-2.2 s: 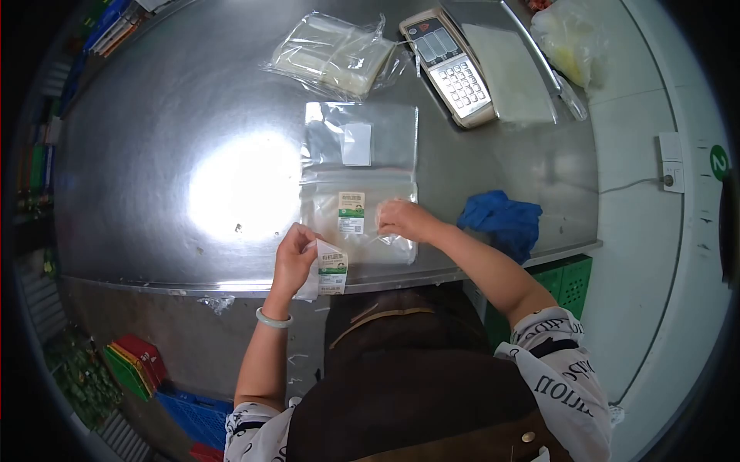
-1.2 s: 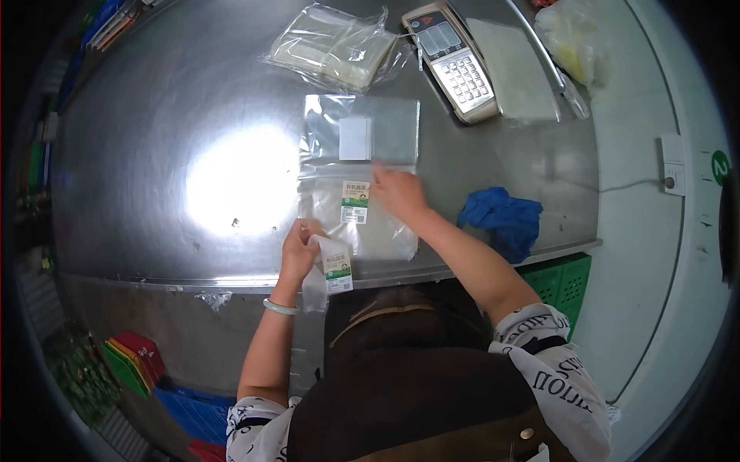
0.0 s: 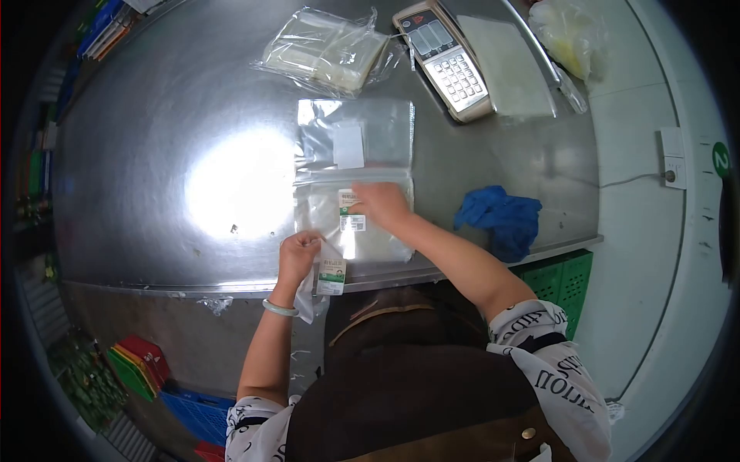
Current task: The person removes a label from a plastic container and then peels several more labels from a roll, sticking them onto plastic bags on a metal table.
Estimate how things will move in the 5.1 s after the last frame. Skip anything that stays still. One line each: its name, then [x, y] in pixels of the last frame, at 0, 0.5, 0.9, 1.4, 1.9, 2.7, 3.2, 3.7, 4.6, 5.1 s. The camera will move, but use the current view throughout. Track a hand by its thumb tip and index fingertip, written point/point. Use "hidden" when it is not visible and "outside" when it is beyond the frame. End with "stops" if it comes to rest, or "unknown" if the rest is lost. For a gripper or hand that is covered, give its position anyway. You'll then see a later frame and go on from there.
strip of labels on white backing: [330, 271] [328, 269] [336, 259] [328, 268] [328, 266] [333, 271] [301, 325] [247, 417] [336, 310] [331, 302]
clear plastic bag: [354, 217] [353, 217] [353, 135] [353, 135] hidden hidden hidden hidden hidden hidden
clear plastic bag: hidden hidden [352, 215] [352, 215] [355, 148] [353, 134] stops
green and white label: [351, 209] [350, 209] [347, 144] [347, 144] hidden hidden hidden hidden hidden hidden
green and white label: [332, 276] [329, 272] [339, 250] [348, 211] [349, 156] [349, 144] stops
green and white label: hidden hidden hidden [332, 276] [332, 262] [355, 213] stops
left hand: [317, 246]/[304, 253] [316, 247]/[315, 245] [331, 232]/[327, 235] [316, 245]/[308, 252] [315, 240]/[313, 235] [314, 240]/[311, 240] unknown
right hand: [355, 204]/[356, 192] [377, 213]/[382, 212] [342, 238]/[345, 238] [366, 210]/[370, 197] [423, 146]/[419, 147] [373, 203]/[376, 181] unknown

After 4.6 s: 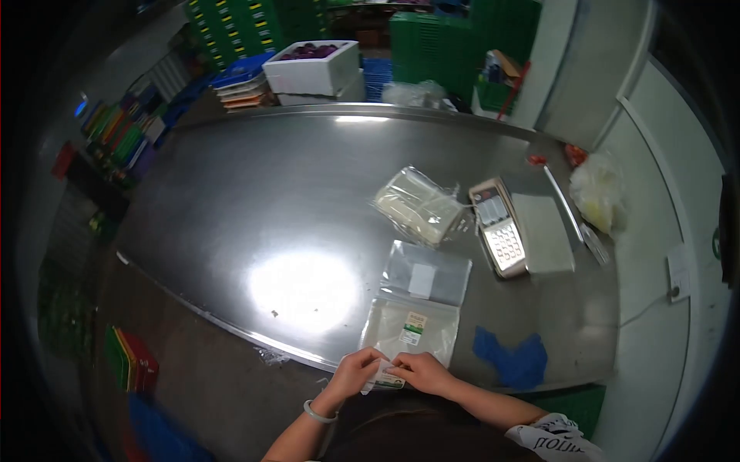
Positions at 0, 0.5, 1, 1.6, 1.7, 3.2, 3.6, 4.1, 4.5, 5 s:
strip of labels on white backing: [386, 377] [382, 374] [360, 358] [385, 363] [378, 361] [384, 361] [390, 353] [380, 363] [377, 358] [391, 357]
clear plastic bag: hidden hidden hidden hidden hidden [412, 335] [427, 273] [427, 273] [427, 273] hidden
clear plastic bag: hidden hidden hidden hidden hidden hidden [416, 328] [416, 328] [413, 329] [426, 273]
green and white label: [392, 380] [386, 377] [424, 327] [395, 338] [386, 335] [410, 330] [423, 280] [423, 280] [423, 280] hidden
green and white label: hidden hidden hidden hidden hidden [384, 364] [389, 357] [411, 323] [411, 322] [423, 281]
green and white label: hidden hidden hidden hidden hidden hidden hidden [381, 369] [379, 361] [398, 349]
left hand: [378, 363]/[382, 362] [376, 366]/[372, 369] [359, 351]/[362, 345] [383, 349]/[386, 348] [377, 348]/[380, 346] [373, 339]/[374, 338] [386, 335]/[388, 334] [375, 343]/[370, 347] [373, 342]/[373, 341] [389, 339]/[385, 341]
right hand: [389, 373]/[395, 370] [394, 370]/[395, 364] [424, 322]/[430, 312] [415, 342]/[423, 327] [427, 351]/[429, 338] [429, 343]/[430, 337] [408, 336]/[408, 327] [416, 321]/[424, 315] [428, 330]/[430, 329] [401, 341]/[402, 341]

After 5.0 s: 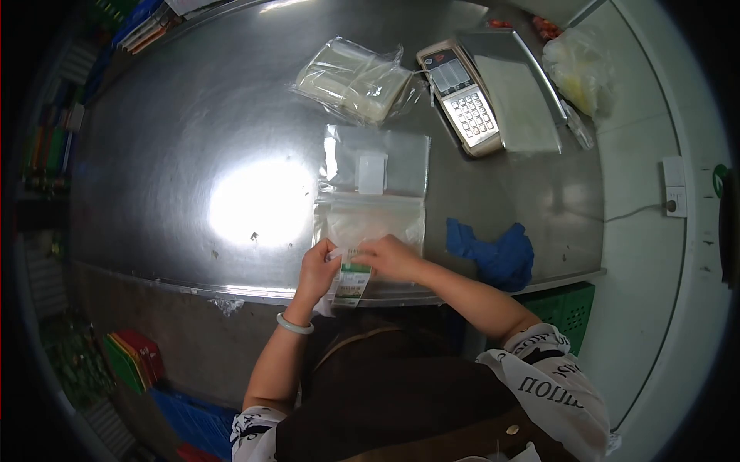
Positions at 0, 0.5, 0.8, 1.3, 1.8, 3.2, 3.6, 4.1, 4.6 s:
strip of labels on white backing: [349, 280] [334, 284] [332, 279] [347, 279] [334, 285] [338, 281] [331, 276] [346, 282] [332, 283]
clear plastic bag: [369, 233] [369, 233] [368, 225] [372, 161] [372, 161] hidden hidden hidden hidden
clear plastic bag: hidden hidden hidden [367, 238] [369, 237] [374, 160] hidden hidden hidden
clear plastic bag: hidden hidden hidden hidden hidden [368, 238] [372, 172] [373, 161] [373, 161]
green and white label: [355, 268] [368, 228] [367, 219] [370, 172] [370, 172] hidden hidden hidden hidden
green and white label: hidden [336, 292] [333, 280] [358, 249] [373, 222] [371, 172] hidden hidden hidden
green and white label: hidden hidden hidden hidden [335, 292] [364, 228] [371, 177] stops
green and white label: hidden hidden hidden hidden hidden [341, 286] [335, 278] [364, 230] [370, 227]
green and white label: hidden hidden hidden hidden hidden hidden hidden [349, 273] [334, 291]
left hand: [341, 256]/[338, 259] [326, 264]/[329, 260] [322, 260]/[327, 257] [334, 262]/[326, 268] [325, 267]/[330, 263] [328, 264]/[328, 263] [324, 257]/[326, 250] [329, 260]/[320, 269] [322, 266]/[327, 262]
right hand: [356, 258]/[358, 255] [383, 246]/[390, 231] [400, 211]/[400, 211] [361, 238]/[366, 236] [386, 249]/[385, 234] [383, 251]/[386, 242] [414, 185]/[412, 185] [363, 226]/[368, 223] [389, 251]/[389, 242]

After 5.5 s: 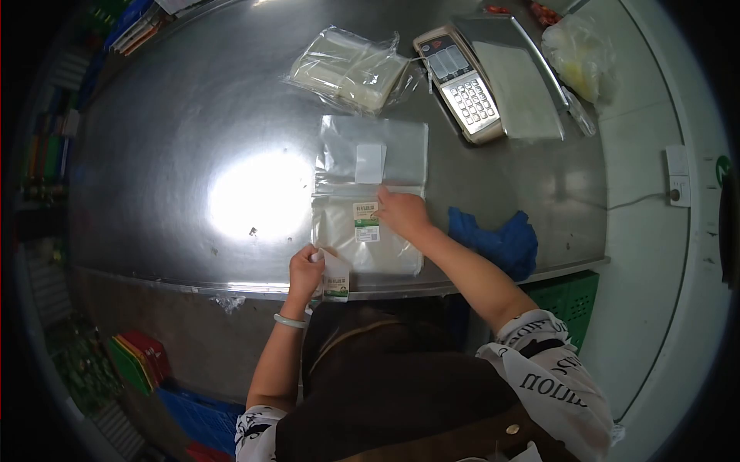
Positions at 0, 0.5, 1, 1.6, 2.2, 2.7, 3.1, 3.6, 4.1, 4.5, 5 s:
strip of labels on white backing: [335, 280] [333, 274] [345, 275] [336, 278] [347, 274] [333, 280] [342, 269] [348, 277] [346, 278] [339, 278] [352, 272]
clear plastic bag: [369, 231] [372, 160] [372, 152] [372, 152] hidden hidden hidden hidden hidden hidden hidden
clear plastic bag: hidden [369, 233] [369, 233] [369, 231] [373, 152] [373, 152] hidden hidden hidden hidden hidden
clear plastic bag: hidden hidden hidden hidden [370, 232] [370, 231] [372, 162] [373, 151] [373, 151] [373, 151] hidden
clear plastic bag: hidden hidden hidden hidden hidden hidden [370, 234] [370, 234] [370, 234] [370, 232] [374, 152]
green and white label: [367, 222] [371, 173] [370, 164] [370, 164] hidden hidden hidden hidden hidden hidden hidden
green and white label: [336, 288] [335, 278] [358, 228] [366, 223] [371, 164] [371, 164] hidden hidden hidden hidden hidden
green and white label: hidden hidden [348, 269] [338, 282] [359, 225] [365, 224] [371, 173] [370, 165] [370, 165] [370, 165] hidden
green and white label: hidden hidden hidden hidden [349, 267] [334, 285] [344, 268] [356, 234] [366, 224] [367, 226] [371, 165]
green and white label: hidden hidden hidden hidden hidden hidden hidden [349, 275] [347, 290] [341, 289] [353, 273]
left hand: [323, 259]/[323, 257] [322, 251]/[322, 247] [333, 257]/[324, 263] [325, 258]/[326, 259] [334, 254]/[326, 261] [319, 261]/[320, 260] [333, 245]/[336, 237] [335, 260]/[327, 265] [331, 261]/[325, 266] [329, 257]/[333, 251] [343, 252]/[347, 250]
right hand: [374, 221]/[381, 208] [424, 168]/[424, 166] [359, 225]/[369, 221] [391, 221]/[391, 221] [361, 224]/[367, 220] [391, 248]/[391, 238] [390, 204]/[389, 199] [363, 219]/[366, 215] [371, 220]/[377, 205] [393, 247]/[394, 240] [361, 254]/[359, 245]

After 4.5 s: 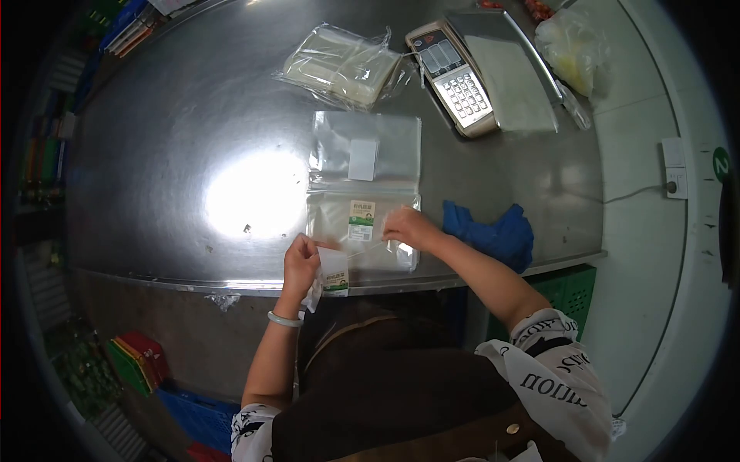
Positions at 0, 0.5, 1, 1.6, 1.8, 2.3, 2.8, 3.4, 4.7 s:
clear plastic bag: [363, 226] [367, 146] [367, 146] hidden hidden hidden hidden hidden hidden
clear plastic bag: hidden [363, 224] [363, 224] [364, 178] [368, 147] [368, 147] [368, 147] hidden hidden
clear plastic bag: hidden hidden hidden [364, 228] [364, 228] [364, 228] [366, 213] [369, 147] hidden
green and white label: [361, 221] [363, 159] [363, 159] hidden hidden hidden hidden hidden hidden
green and white label: [335, 284] [347, 268] [361, 218] [366, 187] [365, 160] [365, 160] [365, 160] hidden hidden
green and white label: hidden hidden [335, 283] [335, 269] [341, 264] [365, 222] [366, 211] [370, 160] hidden
green and white label: hidden hidden hidden hidden hidden [335, 285] [334, 272] [355, 228] [367, 158]
green and white label: hidden hidden hidden hidden hidden hidden hidden [346, 272] [356, 227]
left hand: [322, 252]/[327, 245] [336, 246]/[340, 244] [320, 254]/[316, 261] [321, 249]/[321, 240] [331, 245]/[333, 233] [323, 253]/[320, 258] [322, 252]/[323, 246] [332, 255]/[330, 257] [328, 255]/[319, 264]
right hand: [387, 241]/[388, 235] [353, 248]/[352, 240] [365, 212]/[370, 198] [413, 186]/[410, 183] [383, 208]/[380, 200] [369, 215]/[376, 202] [401, 195]/[400, 197] [360, 221]/[365, 215] [360, 222]/[367, 215]

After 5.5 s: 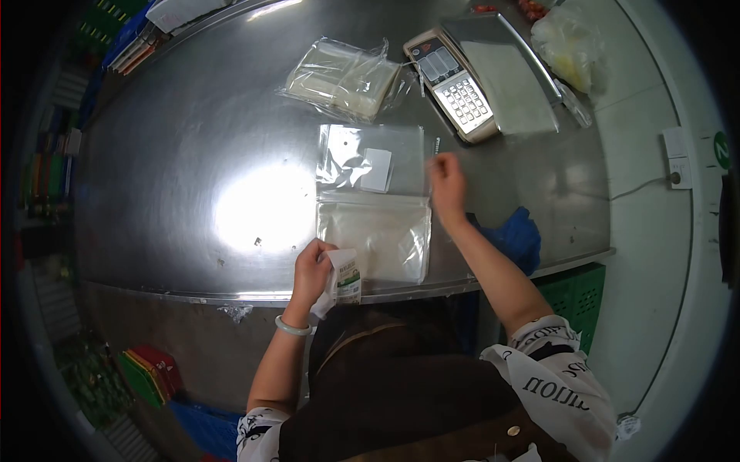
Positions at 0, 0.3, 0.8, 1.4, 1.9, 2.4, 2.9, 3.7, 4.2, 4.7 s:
strip of labels on white backing: [343, 276] [352, 281] [341, 279] [240, 439] outside [332, 326] [354, 307] [350, 303] [322, 308] [351, 296]
blue cloth: [513, 239] [513, 239] [513, 239] [513, 239] [492, 251] [500, 244] stops
clear plastic bag: [373, 239] [373, 239] [373, 239] [373, 239] [373, 239] [373, 239] [373, 239] [373, 239] [373, 239] [377, 166]
green and white label: [348, 281] [356, 264] [365, 233] [365, 233] [365, 233] [365, 233] [365, 233] [365, 233] [367, 231] [377, 175]
green and white label: hidden hidden hidden hidden outside [303, 400] [361, 312] [355, 264] [322, 268] [362, 256]
left hand: [332, 257]/[334, 254] [337, 262]/[331, 266] [327, 268]/[329, 270] [241, 441]/[228, 435] outside [320, 319]/[322, 314] [337, 303]/[339, 303] [343, 293]/[338, 293] [318, 294]/[311, 298] [345, 280]/[340, 285]
right hand: [421, 172]/[419, 173] [356, 250]/[362, 251] [427, 236]/[432, 217] [478, 231]/[488, 218] [491, 227]/[500, 229] [331, 341]/[335, 319] [354, 311]/[358, 299] [364, 256]/[362, 239] [394, 234]/[399, 233] [366, 241]/[369, 231]

